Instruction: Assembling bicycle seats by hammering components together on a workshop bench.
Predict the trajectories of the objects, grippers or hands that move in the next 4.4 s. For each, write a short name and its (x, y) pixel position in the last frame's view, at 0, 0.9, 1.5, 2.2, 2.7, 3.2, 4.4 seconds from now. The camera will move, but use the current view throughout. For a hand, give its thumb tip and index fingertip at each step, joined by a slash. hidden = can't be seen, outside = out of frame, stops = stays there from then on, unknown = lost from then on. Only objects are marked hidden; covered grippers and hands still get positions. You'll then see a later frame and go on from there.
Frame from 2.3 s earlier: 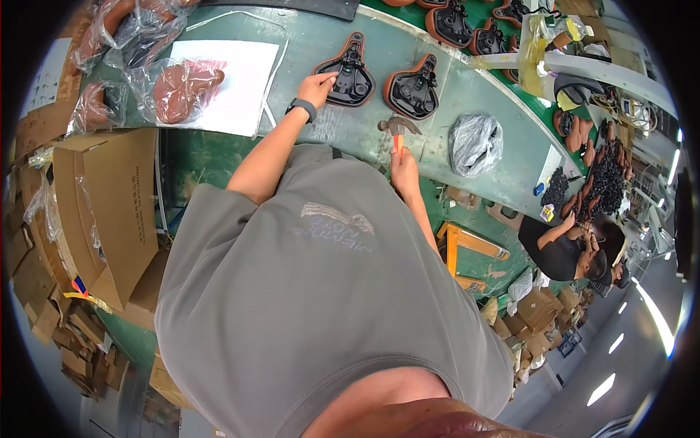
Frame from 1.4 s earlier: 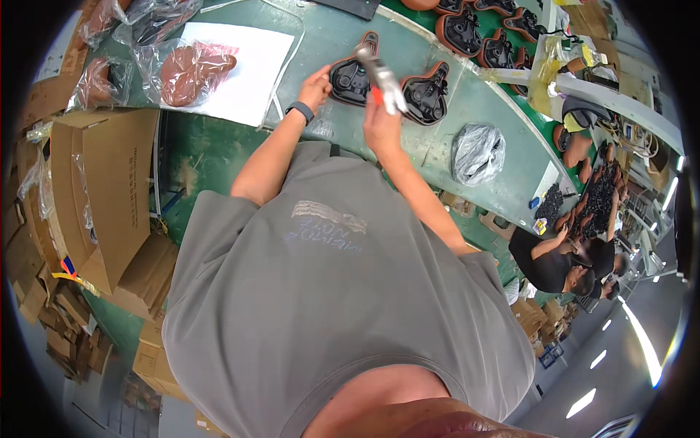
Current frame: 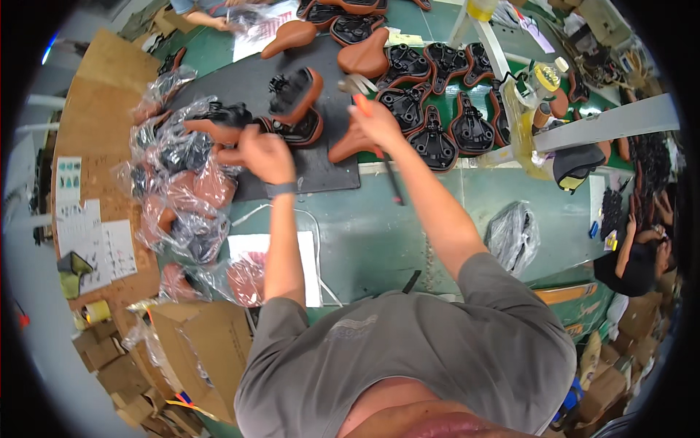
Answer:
orange-handled claw hammer: (370, 118) (435, 272) (519, 296) (530, 280) (532, 273) (550, 275) (506, 329)
brown bicycle saddle with black base: (295, 95) (261, 160) stops
brown bicycle saddle with black base: hidden (374, 241) (373, 258) stops
brown bicycle saddle with black base: hidden (435, 241) (439, 255) stops
handful of small black plastic parts: hidden hidden hidden (516, 219) (516, 217) (522, 255) hidden
left hand: (271, 134)/(252, 125) (388, 262)/(392, 268) (507, 277)/(511, 275) (515, 234)/(514, 231) (518, 228)/(512, 224) (530, 246)/(532, 249) (446, 269)/(448, 265)
right hand: (351, 111)/(354, 116) (430, 269)/(431, 262) (519, 291)/(516, 296) (529, 278)/(529, 281) (528, 271)/(529, 273) (547, 273)/(543, 272) (507, 329)/(502, 323)

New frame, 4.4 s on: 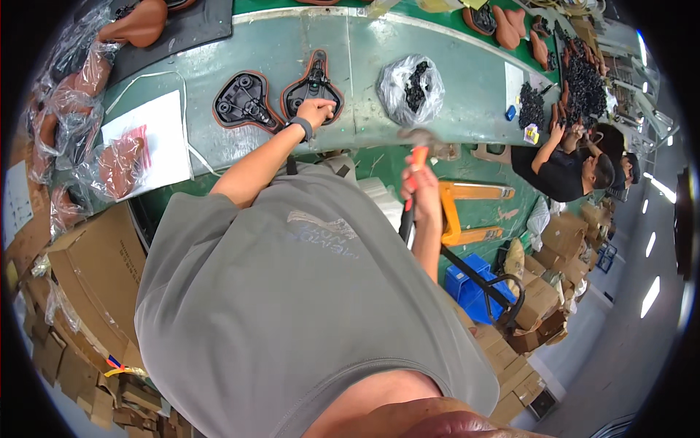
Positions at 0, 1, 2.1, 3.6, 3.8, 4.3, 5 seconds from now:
orange-handled claw hammer: (416, 166) (380, 142) (371, 141) (365, 132) (363, 131) (359, 118) (343, 109)
brown bicycle saddle with black base: (313, 93) (313, 93) (313, 93) (328, 75) (329, 74) (326, 75) (328, 65)
left hand: (331, 110)/(334, 107) (344, 92)/(349, 91) (347, 92)/(351, 90) (325, 81)/(332, 78) (324, 81)/(333, 78) (313, 81)/(318, 75) (242, 88)/(242, 82)
right hand: (416, 164)/(409, 160) (372, 166)/(369, 171) (364, 169)/(362, 167) (359, 163)/(358, 161) (357, 162)/(356, 161) (353, 149)/(357, 143) (340, 140)/(342, 142)

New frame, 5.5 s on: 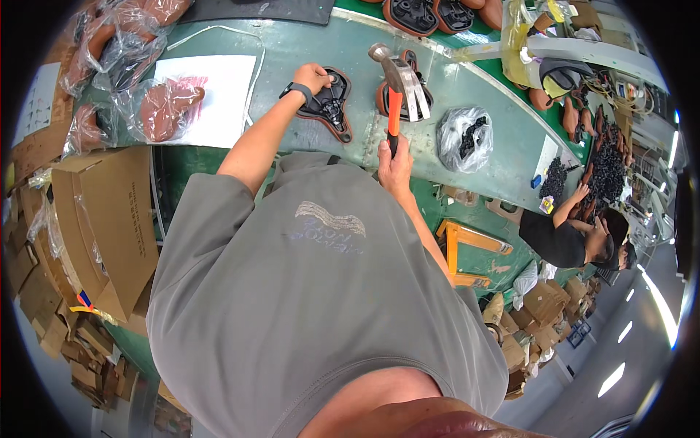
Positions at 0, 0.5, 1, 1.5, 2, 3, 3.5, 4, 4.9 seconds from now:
orange-handled claw hammer: (394, 115) (355, 107) (387, 127) (376, 128) (332, 131) (414, 95) (377, 75) outside (391, 11)
brown bicycle saddle with black base: (327, 99) (323, 100) (320, 103) (321, 101) (320, 102) (319, 101) (307, 105) outside outside
brown bicycle saddle with black base: (405, 92) (405, 92) (405, 92) (405, 92) (405, 92) (400, 87) (369, 95) outside outside
brown bicycle saddle with black base: hidden hidden hidden hidden hidden hidden outside outside (411, 2)
left hand: (332, 77)/(326, 77) (296, 83)/(300, 80) (295, 99)/(299, 100) (298, 97)/(300, 95) (299, 98)/(302, 93) (331, 118)/(331, 121) (316, 112)/(315, 118) outside outside
right hand: (383, 141)/(389, 131) (358, 135)/(365, 132) (385, 160)/(383, 163) (372, 161)/(371, 164) (327, 166)/(331, 161) (402, 104)/(401, 106) (373, 93)/(371, 95) outside (399, 30)/(402, 28)

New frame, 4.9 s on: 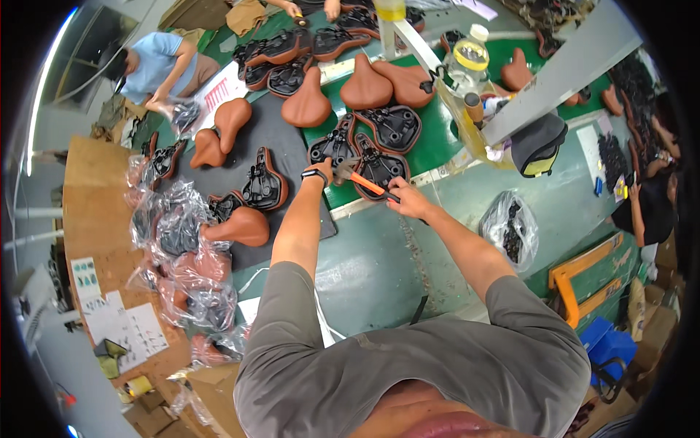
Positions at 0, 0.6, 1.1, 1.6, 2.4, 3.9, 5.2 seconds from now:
orange-handled claw hammer: (374, 188) (378, 234) (442, 291) (478, 286) (466, 290) (452, 327) (438, 309)
brown bicycle saddle with black base: (334, 149) (339, 204) (360, 272) stops
brown bicycle saddle with black base: (380, 170) (399, 204) (411, 282) (413, 278) (411, 280) (408, 278) (404, 270)
left hand: (331, 171)/(329, 157) (339, 227)/(337, 216) (396, 300)/(395, 301) (427, 276)/(427, 271) (402, 308)/(404, 300) (405, 284)/(406, 278) (381, 301)/(385, 301)
right hand: (392, 203)/(394, 195) (404, 242)/(402, 235) (452, 316)/(455, 311) (482, 309)/(485, 308) (474, 312)/(477, 303) (452, 341)/(449, 328) (450, 323)/(451, 313)

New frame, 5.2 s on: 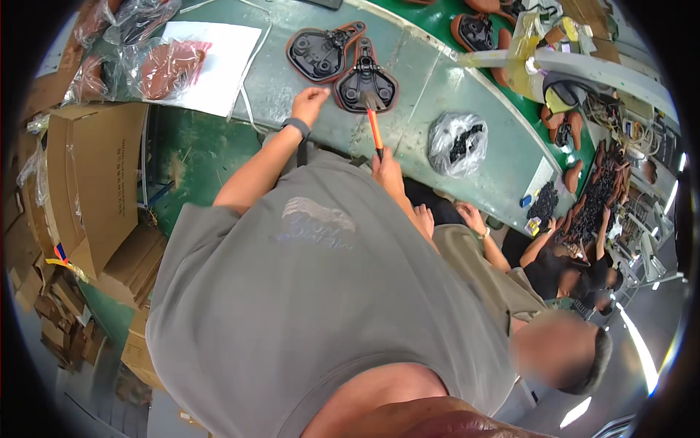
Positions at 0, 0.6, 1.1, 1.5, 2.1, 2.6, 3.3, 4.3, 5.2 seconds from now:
orange-handled claw hammer: (375, 131) (369, 128) (371, 130) (350, 121) (358, 90) (325, 95) (344, 82) (302, 68) (431, 113)
brown bicycle saddle with black base: (319, 53) (317, 48) (321, 49) (322, 48) (325, 50) (325, 50) (326, 43) stops
left hand: (324, 86)/(325, 91) (328, 62)/(331, 65) (327, 60)/(329, 58) (330, 63)/(335, 64) (333, 63)/(339, 64) (304, 50)/(308, 56) (313, 32)/(321, 32) (267, 38)/(275, 36) (259, 85)/(264, 89)
right hand: (377, 153)/(385, 145) (353, 153)/(360, 150) (347, 140)/(360, 140) (331, 139)/(338, 141) (325, 110)/(334, 107) (319, 116)/(328, 117) (317, 108)/(321, 110) (294, 94)/(305, 97) (415, 121)/(416, 127)

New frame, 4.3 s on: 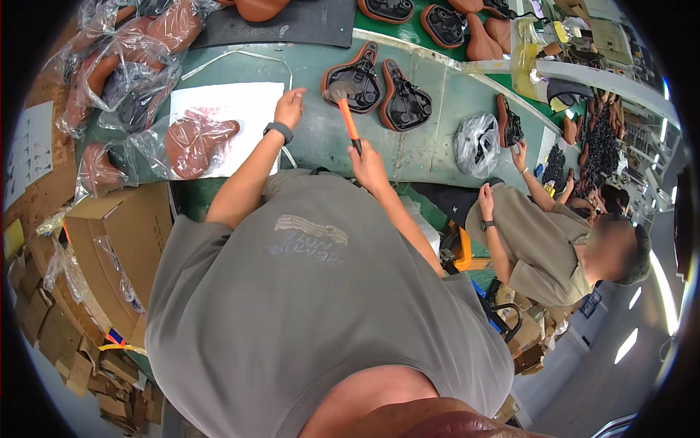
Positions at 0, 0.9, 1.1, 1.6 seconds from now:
orange-handled claw hammer: (350, 123) (456, 132) stops
left hand: (298, 93)/(303, 89) (308, 143)/(311, 145) (318, 148)/(322, 149) (372, 149)/(374, 148)
right hand: (351, 150)/(359, 150) (445, 143)/(446, 146) (446, 136)/(448, 140) (443, 145)/(450, 145)

